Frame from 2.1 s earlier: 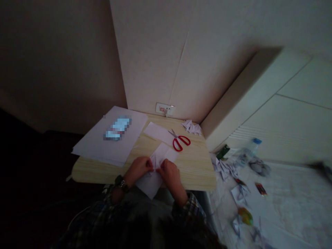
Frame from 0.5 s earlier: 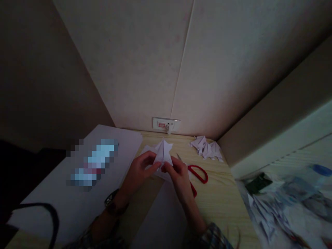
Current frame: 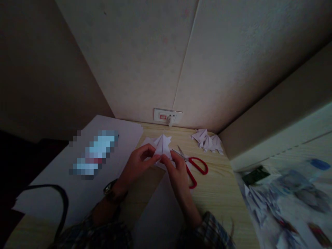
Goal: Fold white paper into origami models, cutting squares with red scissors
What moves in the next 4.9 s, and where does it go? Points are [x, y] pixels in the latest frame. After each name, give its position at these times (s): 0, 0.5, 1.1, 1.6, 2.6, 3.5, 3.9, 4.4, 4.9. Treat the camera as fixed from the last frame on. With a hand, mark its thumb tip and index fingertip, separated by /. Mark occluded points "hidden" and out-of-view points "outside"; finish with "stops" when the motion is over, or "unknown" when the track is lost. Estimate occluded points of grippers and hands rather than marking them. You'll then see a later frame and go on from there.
white origami frog: [162, 146] [161, 145] [161, 145] [163, 145] [163, 153] [164, 157] [163, 145] [163, 144] [162, 142]
left hand: [162, 156]/[156, 158] [160, 156]/[154, 157] [160, 154]/[153, 154] [154, 154]/[151, 152] [147, 158]/[150, 153] [143, 153]/[147, 152] stops
right hand: [163, 156]/[161, 160] [165, 157]/[164, 162] [164, 157]/[163, 166] [167, 155]/[164, 168] [173, 157]/[171, 155] [173, 173]/[166, 163] [173, 173]/[165, 162] [170, 166]/[165, 153] [171, 163]/[167, 153]

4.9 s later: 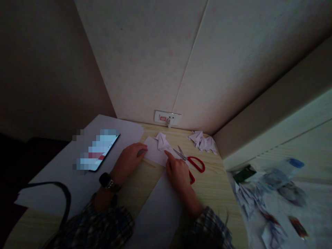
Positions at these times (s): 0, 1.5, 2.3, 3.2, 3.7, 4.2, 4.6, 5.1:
white origami frog: [162, 141] [161, 140] [158, 138] [158, 138] [157, 138] [158, 139] [160, 138] [168, 136]
right hand: [169, 161]/[165, 152] [170, 156]/[166, 144] [173, 154]/[170, 147] [172, 149]/[170, 145] [156, 145]/[163, 141] [158, 148]/[162, 141] [162, 146]/[166, 137] [170, 143]/[174, 137]

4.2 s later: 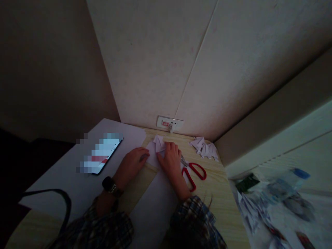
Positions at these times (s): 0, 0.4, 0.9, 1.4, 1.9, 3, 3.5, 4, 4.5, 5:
white origami frog: [160, 144] [162, 144] [170, 141] [205, 149] [206, 150] [206, 150] [206, 150] hidden hidden hidden
white paper strip: [154, 156] [154, 156] [154, 156] [154, 156] [161, 159] [159, 151] [162, 176] [169, 174] [165, 177] [161, 176]
left hand: [147, 156]/[151, 156] [147, 156]/[150, 156] [147, 156]/[150, 156] [145, 156]/[150, 155] [145, 161]/[147, 146] [141, 143]/[139, 142] [142, 145]/[138, 148] [155, 151]/[155, 155] [158, 153]/[158, 154] [159, 155]/[158, 151]
right hand: [160, 153]/[164, 146] [163, 151]/[168, 143] [171, 149]/[176, 143] [202, 152]/[207, 148] [173, 159]/[171, 152] [182, 156]/[175, 152] [177, 153]/[169, 150] [173, 153]/[166, 155] [172, 160]/[165, 143] [162, 161]/[157, 146]

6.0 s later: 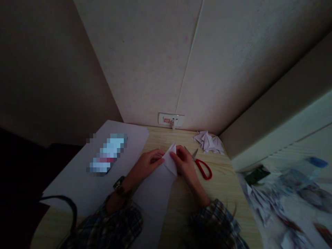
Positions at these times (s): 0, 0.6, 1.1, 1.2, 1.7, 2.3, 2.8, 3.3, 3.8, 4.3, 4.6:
white paper strip: [157, 178] [157, 180] [157, 182] [157, 182] [158, 182] [157, 182] [157, 182] [156, 186] stops
left hand: [167, 160]/[166, 158] [166, 161]/[164, 163] [166, 164]/[165, 165] [166, 164]/[165, 165] [166, 165]/[164, 164] [166, 162]/[164, 164] [165, 162]/[164, 165] [165, 165]/[164, 166] stops

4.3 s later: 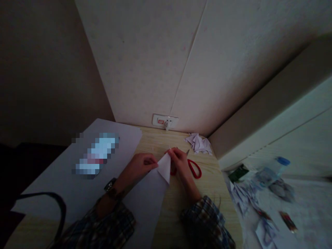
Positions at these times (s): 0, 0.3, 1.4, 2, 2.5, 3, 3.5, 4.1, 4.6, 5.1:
white paper strip: [149, 186] [150, 187] [149, 182] [150, 180] [152, 174] [154, 178] [154, 173] [158, 181] [162, 186] [159, 187]
left hand: [159, 165]/[157, 167] [159, 165]/[158, 168] [156, 160]/[156, 162] [154, 156]/[153, 158] [153, 153]/[151, 154] [153, 153]/[150, 153] [151, 149]/[147, 151] [149, 148]/[144, 149] [155, 155]/[152, 155] [155, 153]/[151, 155]
right hand: [168, 151]/[168, 157] [166, 152]/[168, 158] [163, 154]/[165, 162] [162, 153]/[167, 164] [161, 154]/[165, 164] [159, 157]/[162, 166] [163, 154]/[166, 162] [162, 159]/[164, 163] [158, 156]/[159, 158] [156, 156]/[158, 157]

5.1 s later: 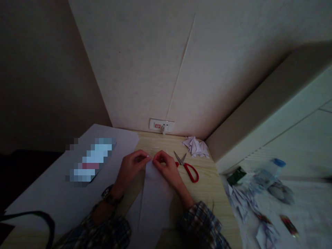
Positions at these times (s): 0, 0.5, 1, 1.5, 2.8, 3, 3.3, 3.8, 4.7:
white paper strip: [156, 193] [151, 182] [152, 187] [151, 184] [152, 178] [155, 174] [158, 178] [155, 150] [159, 159]
left hand: [152, 157]/[148, 160] [140, 148]/[137, 150] [153, 158]/[147, 160] [147, 153]/[143, 154] [134, 145]/[132, 145] [141, 151]/[138, 142] [151, 159]/[156, 152] [141, 150]/[137, 150] [152, 161]/[151, 156]
right hand: [153, 161]/[155, 162] [159, 161]/[160, 162] [154, 160]/[156, 162] [158, 161]/[159, 163] [159, 160]/[160, 163] [161, 158]/[162, 161] [161, 159]/[161, 163] [175, 153]/[172, 154] [184, 148]/[180, 141]

